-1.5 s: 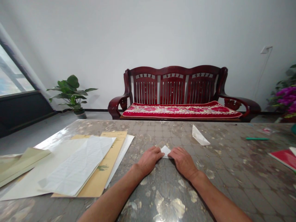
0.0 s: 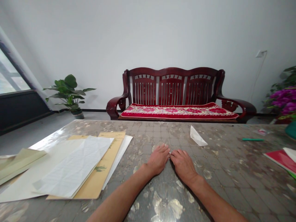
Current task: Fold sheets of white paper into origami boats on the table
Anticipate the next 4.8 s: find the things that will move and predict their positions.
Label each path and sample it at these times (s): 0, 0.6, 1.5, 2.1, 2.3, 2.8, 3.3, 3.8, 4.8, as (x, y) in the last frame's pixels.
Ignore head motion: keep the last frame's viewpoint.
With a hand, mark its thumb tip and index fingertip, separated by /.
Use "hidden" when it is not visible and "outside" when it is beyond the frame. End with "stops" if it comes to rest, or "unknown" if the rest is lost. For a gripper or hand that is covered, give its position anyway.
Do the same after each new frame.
white folded paper boat: (166, 153) (166, 154) (162, 153) (165, 152) (164, 152) (165, 149) (167, 150) (166, 156) (164, 158)
left hand: (168, 155)/(171, 150) (168, 161)/(167, 149) (157, 160)/(159, 152) (164, 156)/(162, 152) (162, 157)/(161, 152) (160, 154)/(161, 147) (161, 150)/(167, 145) (160, 154)/(164, 152) (160, 168)/(165, 158)
right hand: (172, 158)/(170, 159) (169, 167)/(167, 153) (175, 154)/(174, 146) (173, 154)/(170, 149) (172, 154)/(168, 149) (170, 152)/(169, 144) (168, 151)/(165, 144) (170, 156)/(168, 153) (168, 163)/(164, 160)

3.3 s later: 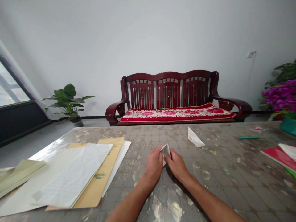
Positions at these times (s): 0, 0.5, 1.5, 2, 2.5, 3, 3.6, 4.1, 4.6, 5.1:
white folded paper boat: (165, 153) (165, 160) (163, 162) stops
left hand: (160, 154)/(165, 148) (159, 158)/(163, 156) (159, 172)/(164, 161) (160, 164)/(160, 166) (159, 163)/(158, 167) (158, 160)/(157, 164) (157, 160)/(156, 163) (158, 162)/(156, 162) (157, 160)/(155, 162) (156, 158)/(155, 161)
right hand: (166, 154)/(163, 147) (168, 159)/(166, 156) (167, 166)/(163, 163) (166, 162)/(165, 165) (167, 162)/(167, 165) (168, 158)/(169, 164) (168, 157)/(170, 160) stops

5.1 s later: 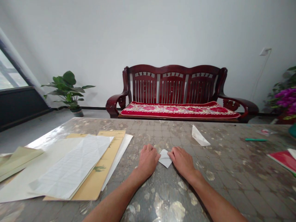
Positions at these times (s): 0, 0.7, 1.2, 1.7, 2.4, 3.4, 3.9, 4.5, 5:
white folded paper boat: (165, 158) (165, 159) (166, 158) (167, 159) (167, 159) (165, 151) stops
left hand: (159, 154)/(157, 157) (158, 156)/(165, 150) (158, 157)/(164, 149) (158, 158)/(164, 150) (161, 161)/(167, 152) (162, 153)/(164, 148) (161, 156)/(164, 157) (159, 152)/(158, 156) (158, 150)/(156, 155)
right hand: (170, 152)/(172, 156) (170, 152)/(173, 155) (169, 154)/(170, 147) (172, 153)/(171, 145) (178, 152)/(174, 145) (171, 151)/(172, 155) (169, 157)/(170, 157) (170, 152)/(170, 156) (170, 151)/(171, 156)

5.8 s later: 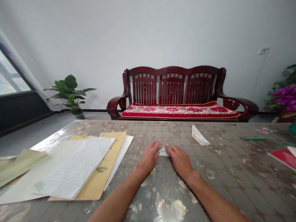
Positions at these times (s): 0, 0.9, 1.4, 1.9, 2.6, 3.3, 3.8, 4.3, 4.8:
left hand: (157, 153)/(163, 146) (161, 152)/(164, 150) (164, 159)/(167, 150) (166, 162)/(166, 150) (165, 161)/(165, 149) (162, 160)/(163, 147) (160, 157)/(161, 149) (159, 155)/(162, 153) (160, 156)/(161, 155)
right hand: (171, 153)/(166, 148) (169, 152)/(166, 154) (168, 160)/(165, 153) (163, 166)/(164, 152) (170, 162)/(169, 149) (172, 156)/(169, 148) (174, 150)/(168, 148) (169, 155)/(165, 152) (167, 155)/(165, 157)

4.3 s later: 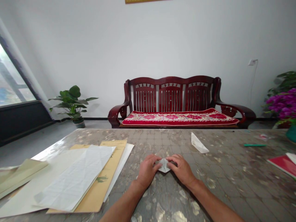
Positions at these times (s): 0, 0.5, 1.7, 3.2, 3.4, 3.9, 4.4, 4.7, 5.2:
white folded paper boat: (164, 165) (164, 165) (164, 162) (165, 155) (165, 156) (165, 156) (162, 158) (162, 160) (163, 161)
left hand: (159, 164)/(162, 161) (160, 164)/(161, 163) (154, 155)/(155, 156) (162, 162)/(157, 152) (161, 162)/(158, 155) (157, 156)/(155, 155) (159, 158)/(155, 158) (159, 160)/(161, 158) (151, 162)/(160, 160)
right hand: (169, 163)/(165, 160) (168, 163)/(166, 165) (172, 157)/(172, 159) (179, 152)/(179, 154) (178, 153)/(178, 155) (180, 153)/(180, 155) (168, 162)/(166, 156) (171, 159)/(169, 160) (170, 161)/(171, 166)

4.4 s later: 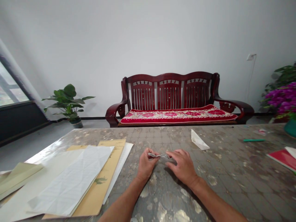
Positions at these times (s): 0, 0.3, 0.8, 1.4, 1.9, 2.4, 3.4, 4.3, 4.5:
white folded paper boat: (162, 157) (162, 158) (163, 159) (166, 158) (165, 158) (168, 158) (166, 152) (165, 156) (166, 150)
left hand: (159, 157)/(155, 157) (159, 159)/(161, 156) (151, 160)/(160, 158) (168, 172)/(167, 158) (165, 172)/(165, 158) (158, 167)/(160, 156) (152, 149)/(152, 145) (155, 152)/(153, 146) (157, 152)/(154, 143)
right hand: (168, 161)/(166, 154) (171, 157)/(169, 158) (171, 159)/(171, 164) (171, 162)/(166, 158) (164, 172)/(166, 156) (177, 164)/(175, 153) (177, 152)/(175, 151) (177, 153)/(174, 151) (177, 150)/(175, 149)

